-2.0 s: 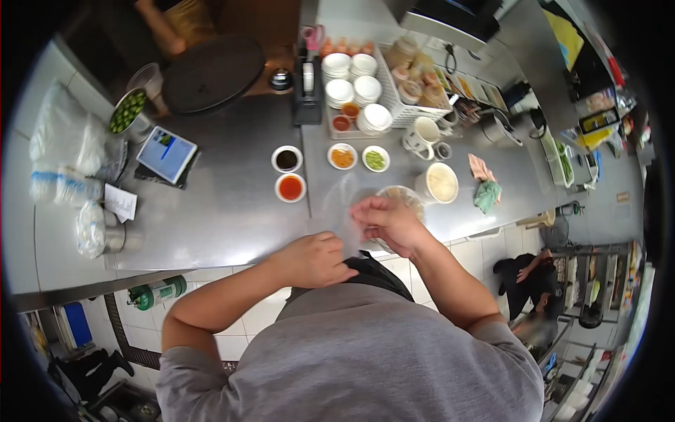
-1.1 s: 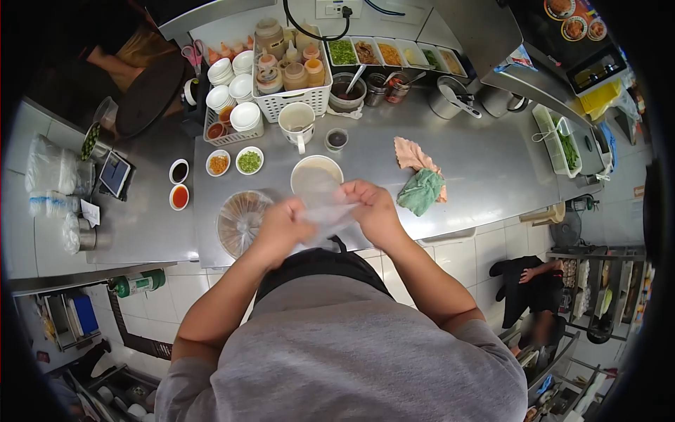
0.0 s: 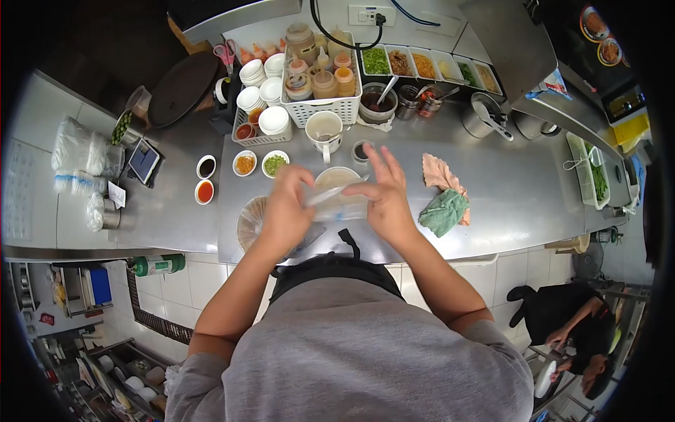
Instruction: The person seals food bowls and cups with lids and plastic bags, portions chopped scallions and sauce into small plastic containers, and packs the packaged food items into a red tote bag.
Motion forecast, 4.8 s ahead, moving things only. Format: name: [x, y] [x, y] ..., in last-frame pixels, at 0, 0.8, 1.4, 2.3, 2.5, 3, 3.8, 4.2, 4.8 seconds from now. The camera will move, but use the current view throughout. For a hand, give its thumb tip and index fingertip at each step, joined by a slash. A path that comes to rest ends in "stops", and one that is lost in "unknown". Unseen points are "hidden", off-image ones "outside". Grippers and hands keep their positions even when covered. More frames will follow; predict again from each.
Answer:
small clear plastic bag: [335, 200] [336, 194] [338, 182] [325, 160] [356, 190] [330, 226] [302, 229] [291, 205] [310, 171]
small lidded cup of dark sauce: [363, 151] [333, 195] [335, 187] [326, 214] hidden hidden hidden hidden hidden
left hand: [298, 198]/[305, 182] [325, 209]/[328, 179] [316, 192]/[318, 167] [315, 201]/[317, 180] [319, 207]/[325, 188] [337, 232]/[338, 210] [286, 237]/[281, 248] [237, 209]/[240, 197] [297, 158]/[291, 151]
right hand: [372, 195]/[354, 188] [336, 206]/[339, 189] [356, 180]/[360, 153] [344, 215]/[348, 159] [322, 240]/[316, 196] [334, 237]/[329, 175] [275, 250]/[274, 220] [298, 242]/[297, 253] [309, 163]/[307, 160]

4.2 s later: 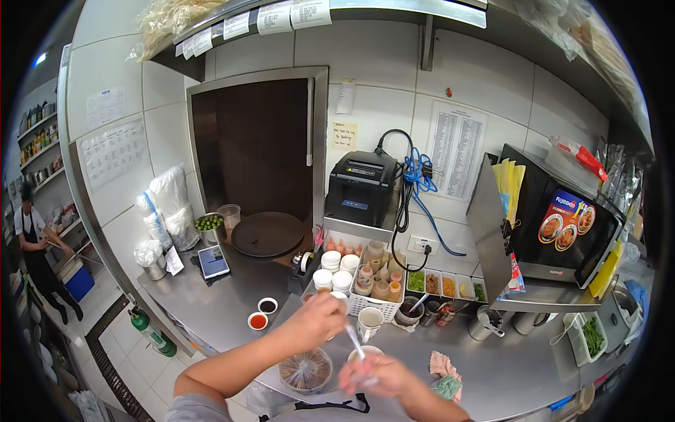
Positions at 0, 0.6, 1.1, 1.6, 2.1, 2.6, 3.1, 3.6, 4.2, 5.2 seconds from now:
small clear plastic bag: [356, 344] [361, 337] [364, 332] [352, 355] [350, 371] [340, 370] [280, 370] [323, 353] [363, 349] [363, 349]
small lidded cup of dark sauce: hidden hidden hidden hidden [350, 375] [341, 376] [282, 382] [322, 357] [368, 351] [368, 351]
left hand: [350, 326]/[350, 323] [356, 327]/[354, 321] [357, 327]/[355, 326] [349, 329]/[352, 337] [353, 349]/[355, 354] [333, 356]/[337, 349] [278, 360]/[277, 357] [260, 348]/[263, 345] [238, 399]/[239, 397] outside
right hand: [364, 355]/[359, 362] [364, 331]/[363, 329] [364, 333]/[366, 333] [348, 345]/[348, 336] [352, 360]/[348, 356] [341, 355]/[343, 350] [284, 359]/[274, 340] [327, 353]/[323, 343] [293, 416]/[297, 409] [327, 417]/[333, 415]

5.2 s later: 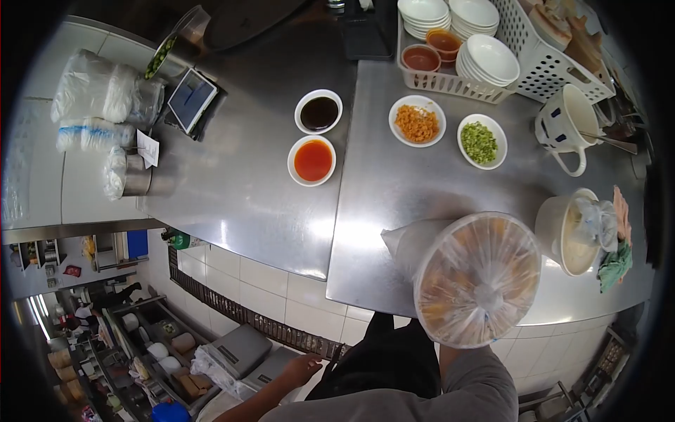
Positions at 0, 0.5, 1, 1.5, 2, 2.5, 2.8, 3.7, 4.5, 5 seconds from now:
large food bowl tied in clear plastic: [475, 280] [475, 280] [475, 280] [475, 280] [475, 280] [475, 280] [475, 280] [475, 280] [475, 280] [467, 345]
red tote bag: hidden [396, 315] outside hidden [566, 399] outside hidden hidden [197, 361] [231, 355]
left hand: [321, 363]/[318, 358] [345, 368]/[344, 341] outside/[420, 417] unknown
right hand: [454, 267]/[459, 261] [409, 323]/[409, 312] [619, 290]/[625, 284] [622, 337]/[626, 325] unknown

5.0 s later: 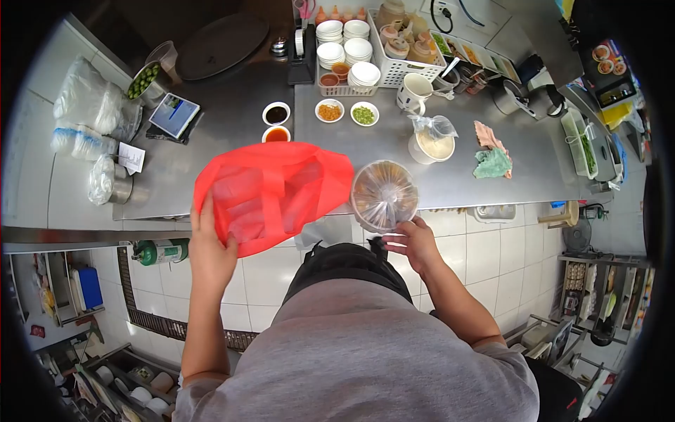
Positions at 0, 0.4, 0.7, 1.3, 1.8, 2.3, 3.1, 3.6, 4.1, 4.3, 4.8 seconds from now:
small clear plastic bag: [436, 127] [436, 127] [436, 127] [436, 127] [436, 127] [436, 127] [329, 160] hidden hidden hidden hidden
small lidded cup of dark sauce: [441, 127] [441, 127] [441, 127] [441, 127] [441, 127] [441, 127] [331, 159] hidden hidden hidden hidden
white lidded paper bowl of rice: [432, 145] [432, 145] [432, 145] [432, 145] [432, 145] [432, 145] [334, 168] [329, 176] stops
large food bowl tied in clear plastic: [384, 196] [389, 201] [427, 209] [402, 197] [389, 191] [380, 173] stops
red tote bag: [272, 193] [272, 183] [298, 165] [386, 195] [379, 185] [376, 172] [359, 174] [372, 184] [357, 183] [349, 183] [361, 180]
left hand: [227, 234]/[206, 189] [227, 222]/[203, 173] [269, 202]/[279, 146] [408, 245]/[441, 208] [336, 201]/[326, 153] [321, 168]/[306, 138] [304, 171]/[305, 126] [300, 169]/[284, 128] [286, 203]/[272, 192] [288, 220]/[275, 206] [301, 204]/[297, 183]
right hand: [399, 223]/[399, 216] [407, 227]/[394, 206] [457, 253]/[432, 210] [421, 216]/[410, 197] [408, 200]/[402, 180] [445, 147]/[440, 147] [346, 169]/[349, 166] unknown

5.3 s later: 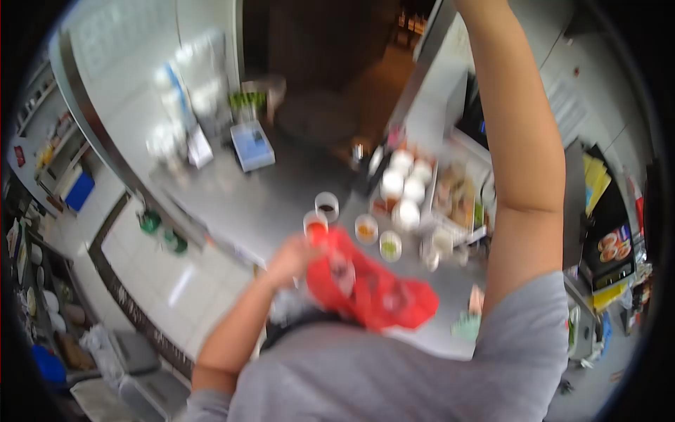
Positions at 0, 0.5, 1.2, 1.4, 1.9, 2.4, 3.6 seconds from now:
red tote bag: [373, 292] [381, 288] [336, 124] [311, 85] [295, 93] [275, 84] [296, 92]

